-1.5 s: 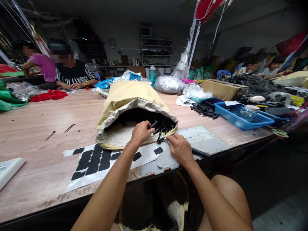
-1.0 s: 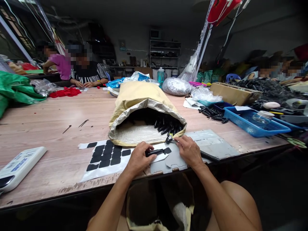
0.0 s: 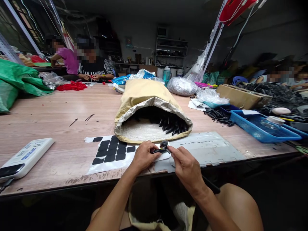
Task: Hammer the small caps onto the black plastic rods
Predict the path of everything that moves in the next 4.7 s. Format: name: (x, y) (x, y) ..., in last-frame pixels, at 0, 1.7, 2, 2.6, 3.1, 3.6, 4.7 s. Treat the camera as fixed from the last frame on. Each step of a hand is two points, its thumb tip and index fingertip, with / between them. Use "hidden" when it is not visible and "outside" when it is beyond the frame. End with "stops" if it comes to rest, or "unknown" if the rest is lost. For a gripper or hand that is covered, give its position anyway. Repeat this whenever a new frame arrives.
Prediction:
small hammer with black handle: (165, 146) (176, 140) (176, 140) (176, 140) (176, 139) (165, 144) (174, 140)
black plastic rod: hidden hidden hidden (169, 130) (160, 150) stops
left hand: (160, 154)/(160, 151) (167, 206)/(167, 201) (160, 120)/(159, 118) (167, 132)/(166, 131) (160, 154)/(161, 151) stops
right hand: (176, 154)/(168, 146) (185, 145)/(180, 140) (185, 145)/(180, 140) (184, 145)/(180, 140) (186, 144)/(179, 138) (176, 153)/(168, 144) (183, 145)/(179, 140)

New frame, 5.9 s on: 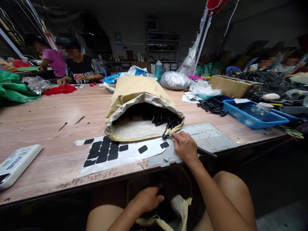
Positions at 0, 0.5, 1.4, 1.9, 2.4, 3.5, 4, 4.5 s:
small hammer with black handle: (167, 135) (167, 135) (167, 134) (167, 134) (159, 137) (167, 136) stops
black plastic rod: hidden hidden (151, 138) (151, 146) (152, 146) (151, 145) (168, 185) hidden
left hand: (164, 200)/(166, 190) (160, 123)/(160, 122) (149, 140)/(148, 140) (152, 149)/(153, 146) (152, 149)/(154, 145) (149, 149)/(151, 144) (164, 187)/(168, 182) (162, 200)/(165, 190)
right hand: (176, 138)/(172, 135) (176, 139)/(172, 135) (176, 139)/(172, 134) (176, 138)/(171, 134) (167, 146)/(160, 138) (175, 140)/(171, 136) stops

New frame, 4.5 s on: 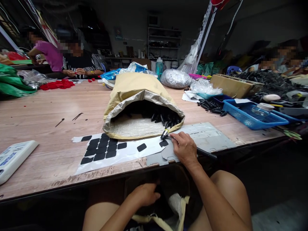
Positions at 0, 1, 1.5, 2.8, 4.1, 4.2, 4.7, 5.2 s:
black plastic rod: hidden (153, 129) (149, 145) (149, 144) hidden hidden hidden hidden
left hand: (160, 198)/(163, 189) (154, 133)/(151, 132) (150, 148)/(151, 144) (149, 147)/(150, 144) unknown

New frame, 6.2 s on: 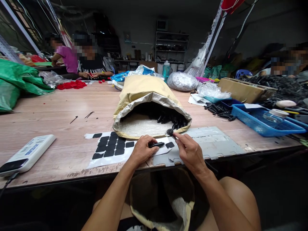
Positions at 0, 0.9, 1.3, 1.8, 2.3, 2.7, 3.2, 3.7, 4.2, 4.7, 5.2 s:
small hammer with black handle: (171, 133) (167, 137) (170, 137) (170, 137) (170, 137) (170, 137) (170, 136) (169, 137) (168, 134) (161, 139) (169, 134)
black plastic rod: (156, 144) (156, 145) (157, 144) (167, 159) hidden hidden hidden hidden hidden hidden hidden
black plastic rod: hidden hidden hidden hidden hidden hidden (159, 120) (156, 142) (157, 145) stops
left hand: (157, 148)/(157, 144) (157, 147)/(158, 145) (156, 148)/(157, 145) (166, 163)/(168, 162) (164, 192)/(166, 186) (177, 154)/(177, 157) (159, 124)/(158, 122) (155, 147)/(154, 143) stops
right hand: (178, 140)/(173, 133) (176, 145)/(169, 137) (178, 141)/(174, 137) (178, 141)/(174, 137) (178, 141)/(174, 137) (178, 141)/(174, 137) (178, 140)/(174, 137) (178, 141)/(175, 137) (177, 140)/(172, 134) (171, 146)/(164, 140) (177, 139)/(173, 134)

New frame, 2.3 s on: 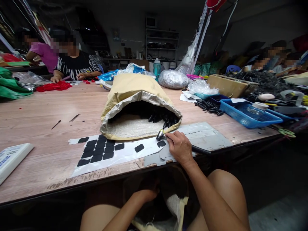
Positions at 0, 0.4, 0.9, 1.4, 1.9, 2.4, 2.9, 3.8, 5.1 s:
small hammer with black handle: (161, 135) (162, 135) (161, 135) (161, 136) (158, 133) (152, 138) (160, 133) (162, 134) (162, 134)
black plastic rod: hidden hidden (151, 119) (148, 142) (149, 144) (147, 145) (147, 145) (163, 177) hidden
left hand: (158, 191)/(160, 185) (167, 153)/(168, 155) (150, 123)/(150, 121) (147, 147)/(146, 143) (148, 147)/(149, 144) (148, 147)/(149, 145) (147, 148)/(147, 144) (159, 179)/(160, 174) (157, 118)/(154, 117)
right hand: (169, 139)/(166, 135) (169, 139)/(166, 135) (169, 138)/(166, 135) (169, 139)/(166, 135) (167, 138)/(162, 132) (161, 144)/(154, 139) (169, 137)/(164, 133) (169, 138)/(166, 134) (169, 138)/(166, 134)

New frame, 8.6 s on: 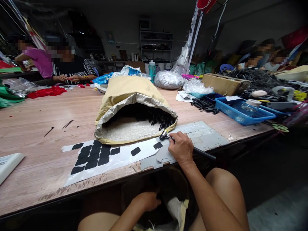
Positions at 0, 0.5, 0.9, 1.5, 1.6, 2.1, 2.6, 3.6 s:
small hammer with black handle: (164, 136) (165, 135) (165, 135) (164, 133) (164, 131) (148, 145) (158, 137) (161, 138)
black plastic rod: hidden hidden (150, 127) (146, 147) (146, 147) (142, 148) (146, 147) (145, 148)
right hand: (172, 139)/(170, 136) (172, 140)/(170, 136) (172, 139)/(170, 136) (171, 137)/(168, 132) (170, 137)/(167, 131) (159, 147)/(153, 142) (164, 143)/(160, 137) (168, 141)/(166, 137)

